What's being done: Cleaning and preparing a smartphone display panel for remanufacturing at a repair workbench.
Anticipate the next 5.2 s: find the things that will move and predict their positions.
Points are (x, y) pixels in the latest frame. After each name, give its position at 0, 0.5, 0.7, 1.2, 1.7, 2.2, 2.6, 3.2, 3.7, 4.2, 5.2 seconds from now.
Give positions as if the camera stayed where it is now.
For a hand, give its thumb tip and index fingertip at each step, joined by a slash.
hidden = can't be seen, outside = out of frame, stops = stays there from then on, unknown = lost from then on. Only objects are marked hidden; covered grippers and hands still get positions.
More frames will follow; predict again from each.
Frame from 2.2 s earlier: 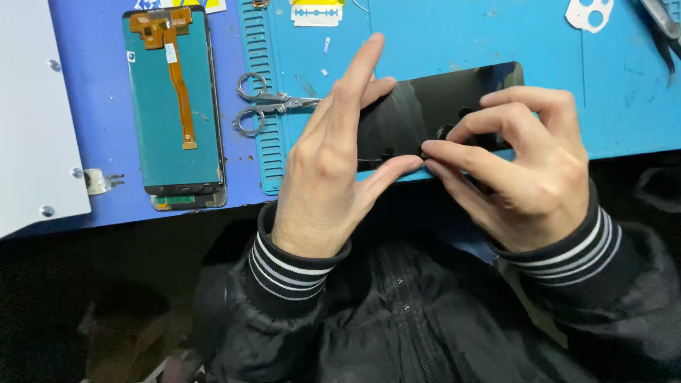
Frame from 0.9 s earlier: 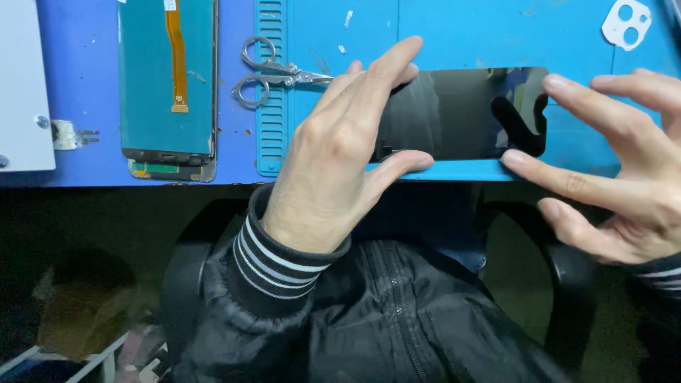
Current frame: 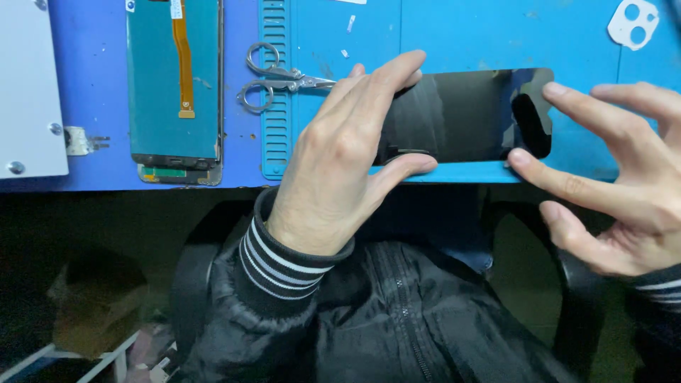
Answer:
small whitish wad of adhesive: (509, 165) (512, 163) (513, 162) (516, 160) (476, 166) (475, 165) (474, 165) (473, 164) (474, 155) (460, 141) (443, 136)
left hand: (436, 161)/(414, 59) (440, 162)/(424, 56) (440, 163)/(424, 60) (441, 164)/(425, 63) (439, 162)/(421, 64) (440, 165)/(420, 65) (437, 165)/(416, 66) (436, 168)/(414, 60) (452, 174)/(439, 38) (430, 161)/(414, 48) (431, 162)/(412, 41)
right hand: (555, 203)/(516, 156) (547, 202)/(510, 150) (557, 207)/(528, 157) (542, 181)/(526, 150) (502, 181)/(482, 152) (508, 211)/(470, 155) (501, 218)/(471, 164) (490, 162)/(481, 156) (492, 155)/(486, 145) (467, 188)/(469, 126) (454, 175)/(450, 123)

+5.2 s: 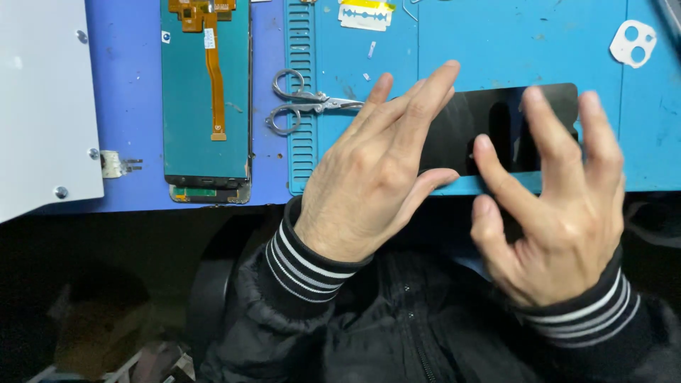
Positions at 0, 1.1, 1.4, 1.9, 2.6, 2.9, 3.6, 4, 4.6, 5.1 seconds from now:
small whitish wad of adhesive: (472, 156) (474, 155) (479, 156) (475, 168) (479, 178) (477, 176) (470, 157) (469, 162) (472, 151) (466, 145)
left hand: (456, 179)/(453, 71) (459, 180)/(450, 67) (462, 181)/(453, 65) (460, 183)/(450, 69) (458, 182)/(451, 71) (457, 183)/(450, 71) (455, 181)/(448, 70) (456, 178)/(451, 63) (458, 177)/(453, 58) (455, 177)/(443, 60)
right hand: (484, 194)/(478, 144) (472, 201)/(483, 153) (493, 204)/(487, 152) (498, 216)/(489, 166) (503, 223)/(483, 180) (498, 226)/(476, 182) (476, 201)/(479, 148) (468, 216)/(475, 163) (467, 193)/(483, 144) (454, 199)/(478, 137)

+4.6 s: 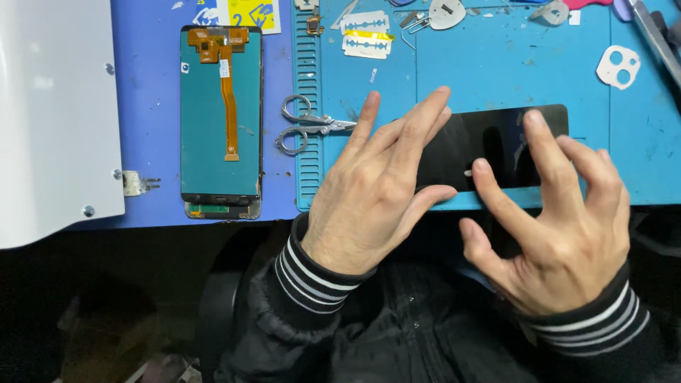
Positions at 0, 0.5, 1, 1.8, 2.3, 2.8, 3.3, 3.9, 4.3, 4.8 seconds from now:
small whitish wad of adhesive: (468, 173) (462, 169) (461, 162) (461, 169) (464, 167) (463, 149) (460, 147) (454, 146) (459, 161) (461, 141)
right hand: (466, 213)/(478, 167) (453, 218)/(473, 160) (456, 203)/(470, 151) (466, 215)/(469, 168) (465, 222)/(468, 172) (459, 187)/(472, 139) (457, 189)/(468, 138) (456, 179)/(462, 134) (469, 208)/(469, 164) (457, 179)/(473, 130)

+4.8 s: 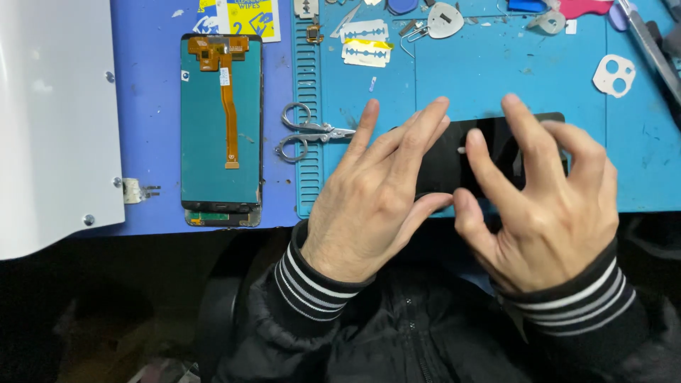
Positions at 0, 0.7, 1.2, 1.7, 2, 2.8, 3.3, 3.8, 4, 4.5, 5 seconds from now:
small whitish wad of adhesive: (462, 150) (458, 161) (458, 148) (454, 144) (455, 143) (459, 154) (469, 167) (466, 166) (497, 142) (458, 144) (452, 135)
right hand: (457, 187)/(473, 138) (464, 205)/(466, 164) (453, 191)/(471, 142) (448, 174)/(464, 129) (443, 175)/(466, 129) (455, 201)/(470, 160) (492, 181)/(500, 190) (477, 156)/(487, 156) (511, 132)/(511, 133) (477, 187)/(469, 152) (456, 168)/(462, 131)

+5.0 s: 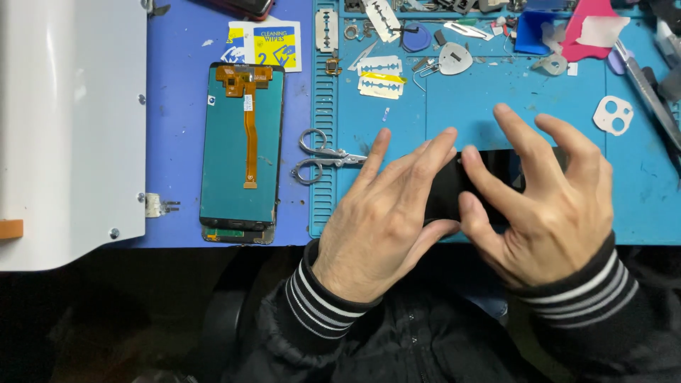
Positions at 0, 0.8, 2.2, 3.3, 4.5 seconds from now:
black glass display panel: (477, 188) (489, 197) (490, 198) (480, 186) (475, 191)
small whitish wad of adhesive: (460, 161) (480, 177) (485, 176) (468, 158) (449, 166)
left hand: (454, 230)/(450, 139) (468, 233)/(461, 139) (471, 233)/(469, 141) (460, 222)/(453, 130) (452, 236)/(442, 136)
right hand: (462, 191)/(468, 157) (482, 220)/(479, 181) (479, 219)/(483, 175) (472, 188)/(472, 147) (453, 200)/(456, 159)

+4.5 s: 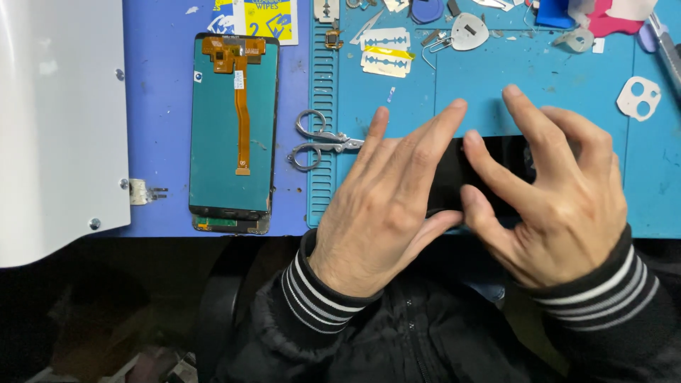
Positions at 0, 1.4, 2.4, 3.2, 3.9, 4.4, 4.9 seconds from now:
small whitish wad of adhesive: (463, 148) hidden (473, 150) (474, 158) (469, 159) stops
right hand: (464, 185)/(470, 140) (460, 171)/(459, 132) (482, 197)/(475, 157) (489, 188)/(487, 146) (460, 188)/(467, 148) (469, 199)/(476, 159) (473, 195)/(476, 157)

